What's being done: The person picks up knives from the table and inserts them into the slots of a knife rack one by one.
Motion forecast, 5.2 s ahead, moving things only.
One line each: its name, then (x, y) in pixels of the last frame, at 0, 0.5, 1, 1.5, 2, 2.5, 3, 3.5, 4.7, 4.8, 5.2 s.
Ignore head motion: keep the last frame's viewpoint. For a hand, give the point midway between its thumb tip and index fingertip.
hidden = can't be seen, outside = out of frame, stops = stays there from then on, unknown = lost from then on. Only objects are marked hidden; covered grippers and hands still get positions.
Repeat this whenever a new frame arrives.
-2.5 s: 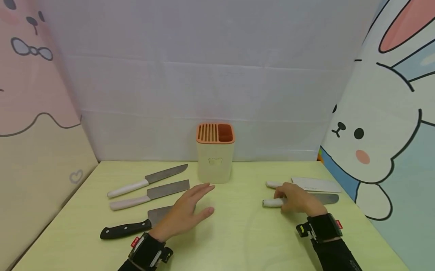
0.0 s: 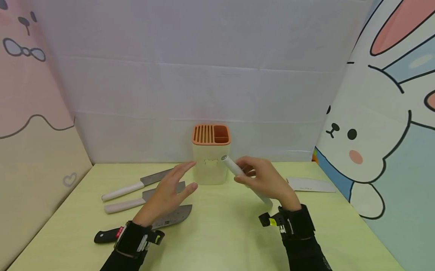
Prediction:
white-handled knife with gray steel blade: (247, 181) (238, 178) (231, 178) (226, 180) (225, 182) (225, 182) (226, 182) (227, 182) (223, 155) (223, 151) (222, 134)
left hand: (195, 175) (199, 171) (202, 167) (203, 163) (207, 159) (223, 145) (234, 146) (235, 146) (233, 117) (233, 113) (232, 92)
right hand: (233, 174) (228, 167) (227, 160) (225, 160) (222, 162) (221, 162) (223, 162) (223, 162) (236, 159) (238, 160) (244, 164)

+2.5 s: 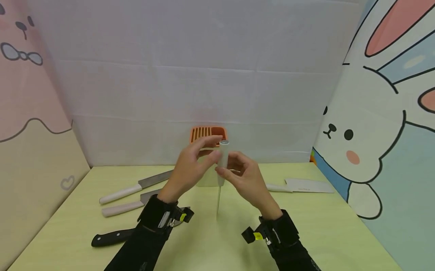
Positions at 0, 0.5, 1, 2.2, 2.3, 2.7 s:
white-handled knife with gray steel blade: (221, 183) (222, 183) (223, 183) (218, 156) (218, 153) (217, 135)
left hand: (219, 146) (230, 147) (231, 147) (228, 118) (228, 114) (227, 94)
right hand: (218, 164) (219, 163) (220, 163) (233, 160) (234, 161) (241, 165)

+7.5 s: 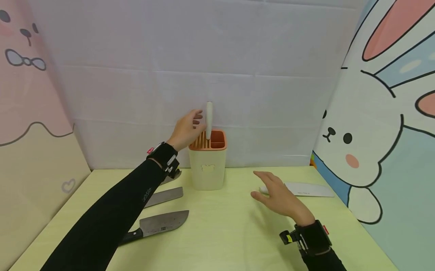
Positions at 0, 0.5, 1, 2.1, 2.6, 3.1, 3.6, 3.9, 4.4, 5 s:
all-white broad-bladed knife: (296, 189) (296, 189) (296, 189) (296, 189) (296, 189) (295, 190) (296, 192) (296, 193) (294, 192) (285, 193)
left hand: (204, 118) (191, 144) (183, 176) (184, 197) stops
right hand: (252, 183) (253, 183) (262, 187) (269, 192) (271, 188) (272, 192) (274, 195) (274, 196) (273, 194) (266, 190)

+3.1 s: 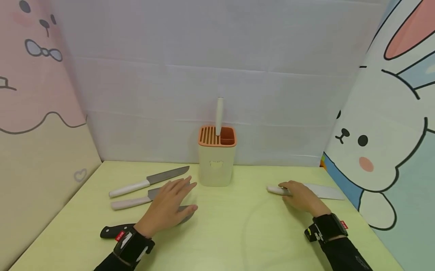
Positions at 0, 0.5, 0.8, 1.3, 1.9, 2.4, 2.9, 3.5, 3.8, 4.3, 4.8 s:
all-white broad-bladed knife: (305, 191) (306, 194) (306, 194) (305, 194) (296, 194) (287, 193) (271, 185) (258, 182) (253, 180) (245, 179) (239, 180)
right hand: (280, 191) (282, 195) (282, 196) (282, 194) (275, 189) (268, 186) (257, 176) (246, 171) (243, 167) (240, 163) (238, 163)

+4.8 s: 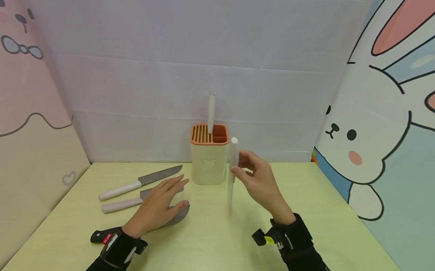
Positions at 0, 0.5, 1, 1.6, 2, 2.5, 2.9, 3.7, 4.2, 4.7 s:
all-white broad-bladed knife: (232, 179) (228, 182) (226, 182) (225, 183) (226, 183) (226, 183) (226, 183) (224, 181) (226, 180) (215, 169)
left hand: (187, 192) (188, 190) (196, 175) (216, 151) (226, 147) (232, 148) (233, 150) (230, 148) (230, 145) (219, 128)
right hand: (231, 161) (227, 163) (226, 164) (225, 164) (224, 164) (225, 164) (225, 164) (224, 164) (227, 165) (233, 171)

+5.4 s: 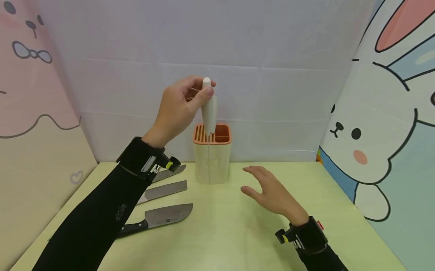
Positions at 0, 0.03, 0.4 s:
all-white broad-bladed knife: (208, 132) (208, 130) (207, 113)
left hand: (212, 89) (212, 87) (211, 65)

